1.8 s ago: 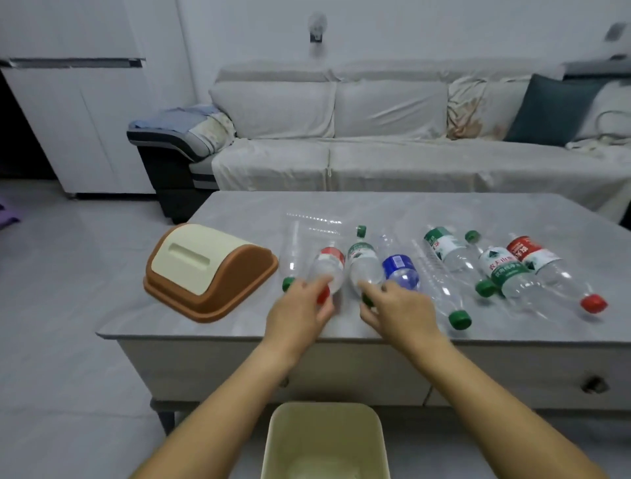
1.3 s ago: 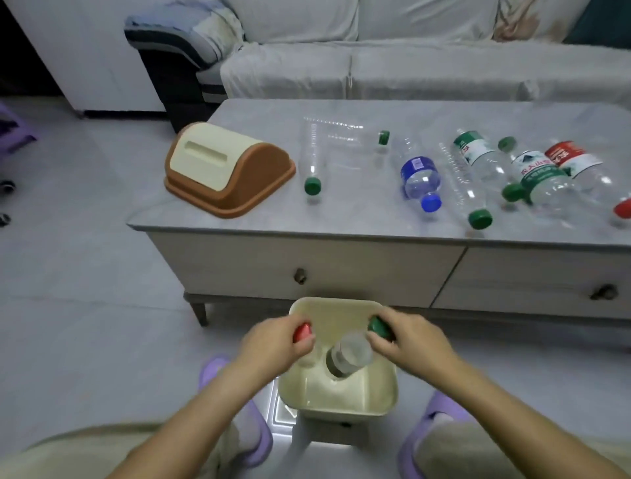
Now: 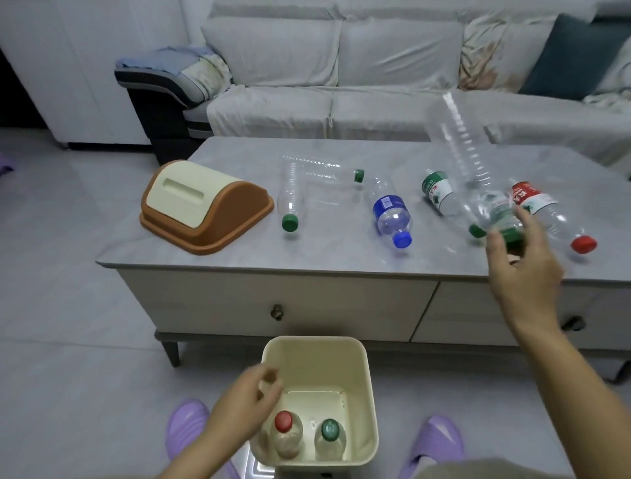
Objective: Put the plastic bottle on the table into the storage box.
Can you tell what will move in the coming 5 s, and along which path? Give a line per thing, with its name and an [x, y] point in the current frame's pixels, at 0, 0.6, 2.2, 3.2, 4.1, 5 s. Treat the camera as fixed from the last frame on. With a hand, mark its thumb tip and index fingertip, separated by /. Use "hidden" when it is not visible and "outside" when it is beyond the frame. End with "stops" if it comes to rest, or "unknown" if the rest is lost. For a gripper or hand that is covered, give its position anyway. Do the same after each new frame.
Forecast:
clear unlabeled bottle with green cap: [473, 168] [299, 380] [304, 393] stops
clear unlabeled bottle with green cap: [291, 196] [291, 196] [319, 317] hidden [328, 356] [328, 356]
blue-label bottle with blue cap: [390, 212] [390, 212] [390, 212] [411, 209] [351, 362] [368, 379]
left hand: [288, 383]/[285, 371] [264, 413]/[260, 411] [270, 404]/[263, 394] [313, 322]/[325, 307] [262, 429]/[246, 429] unknown
right hand: [490, 231]/[507, 207] [307, 371]/[307, 352] [312, 291]/[332, 282] [415, 242]/[438, 218] [348, 342]/[357, 331] unknown

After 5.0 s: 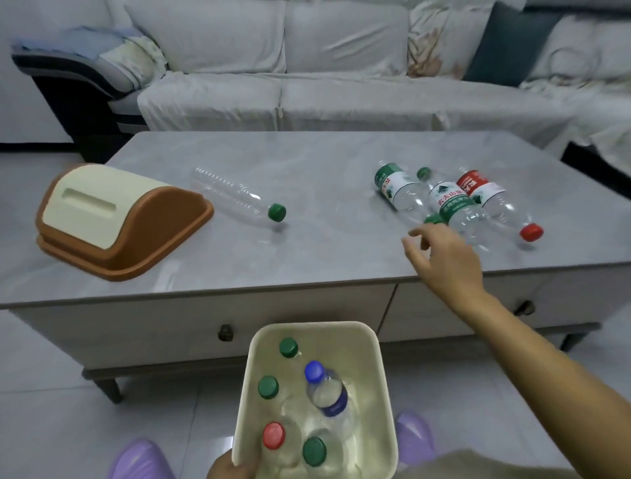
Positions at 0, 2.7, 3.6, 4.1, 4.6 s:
blue-label bottle with blue cap: [329, 397] [329, 397] [356, 409] [360, 421] [360, 421]
green-and-white-label bottle with green cap: [454, 204] [456, 205] [317, 362] [323, 403] [323, 403]

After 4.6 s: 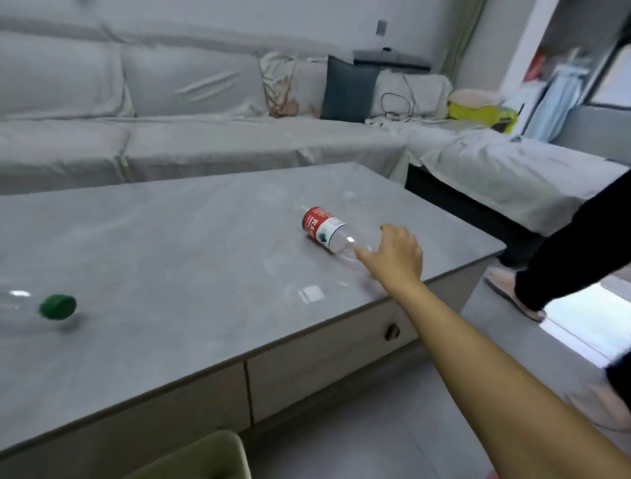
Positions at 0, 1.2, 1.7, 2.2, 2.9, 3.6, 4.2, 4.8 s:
red-and-white-label bottle with red cap: hidden outside outside outside outside outside [228, 470] outside

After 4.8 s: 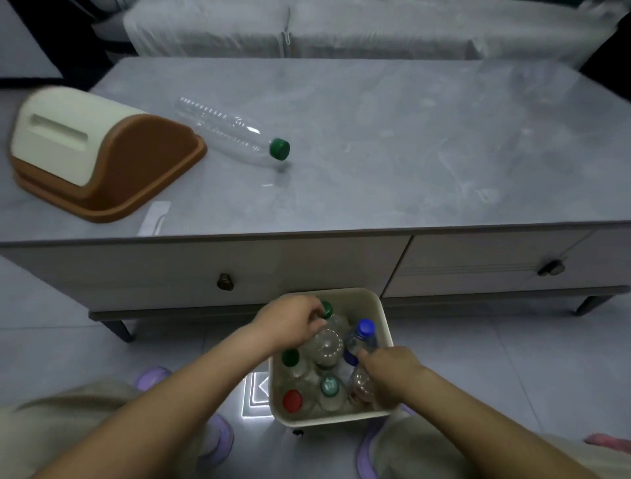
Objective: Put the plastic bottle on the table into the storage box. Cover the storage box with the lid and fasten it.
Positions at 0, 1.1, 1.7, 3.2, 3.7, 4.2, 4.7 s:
blue-label bottle with blue cap: [360, 344] [360, 344] [355, 357] hidden hidden [314, 374] [314, 374]
green-label bottle with green cap: [330, 316] [308, 333] stops
red-and-white-label bottle with red cap: [365, 383] hidden [311, 424] stops
clear unlabeled bottle with green cap: [232, 129] [247, 138] [274, 296] [302, 317] [307, 318] [234, 347] [234, 347]
cream plastic storage box: [332, 358] [332, 358] [332, 358] [332, 358] [332, 358] [292, 385] [273, 387]
left hand: [325, 317]/[324, 310] [244, 264]/[238, 246] [301, 294]/[260, 234] [317, 323]/[296, 288] [321, 326]/[304, 291] [251, 350]/[252, 355] [83, 181]/[61, 173]
right hand: [377, 387]/[366, 352] [290, 185]/[302, 167] [350, 363]/[349, 327] [334, 328]/[335, 310] [329, 329]/[335, 310] [353, 363]/[348, 316] [306, 342]/[304, 318]

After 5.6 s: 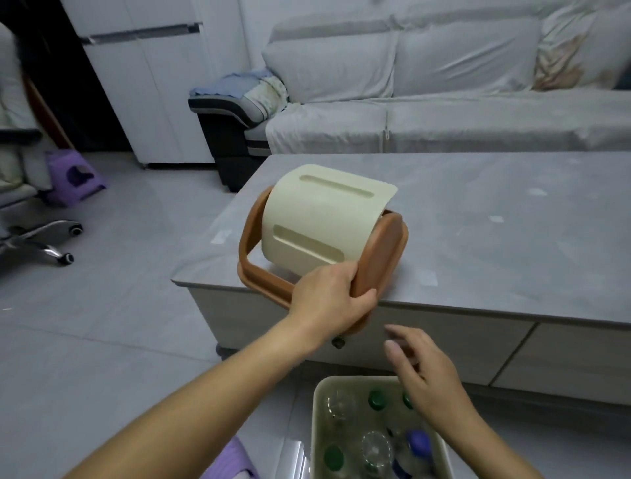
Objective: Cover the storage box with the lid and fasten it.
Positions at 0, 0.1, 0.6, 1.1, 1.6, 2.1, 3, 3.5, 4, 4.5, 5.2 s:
brown and cream swing lid: [321, 239] [343, 263] [367, 349] [398, 443] [386, 431] [379, 434] [380, 452] [380, 446] [362, 457] [217, 465] [181, 322]
cream plastic storage box: [379, 432] [379, 432] [379, 432] [379, 432] [379, 432] [379, 432] hidden hidden hidden hidden [182, 362]
left hand: [378, 286]/[361, 285] [408, 315]/[388, 315] [459, 461]/[444, 420] [366, 430]/[338, 364] [337, 426]/[332, 377] [334, 427]/[327, 382] [336, 386]/[344, 393] [333, 389]/[328, 388] [311, 414]/[300, 424] [127, 461]/outside [128, 314]/[121, 332]
right hand: [380, 342]/[380, 326] [406, 332]/[403, 299] [422, 407]/[438, 365] [474, 453]/[476, 447] [450, 433]/[453, 426] [434, 443]/[438, 433] [428, 387]/[422, 386] [431, 396]/[425, 386] [402, 391]/[401, 385] [215, 399]/[231, 382] [131, 305]/[141, 298]

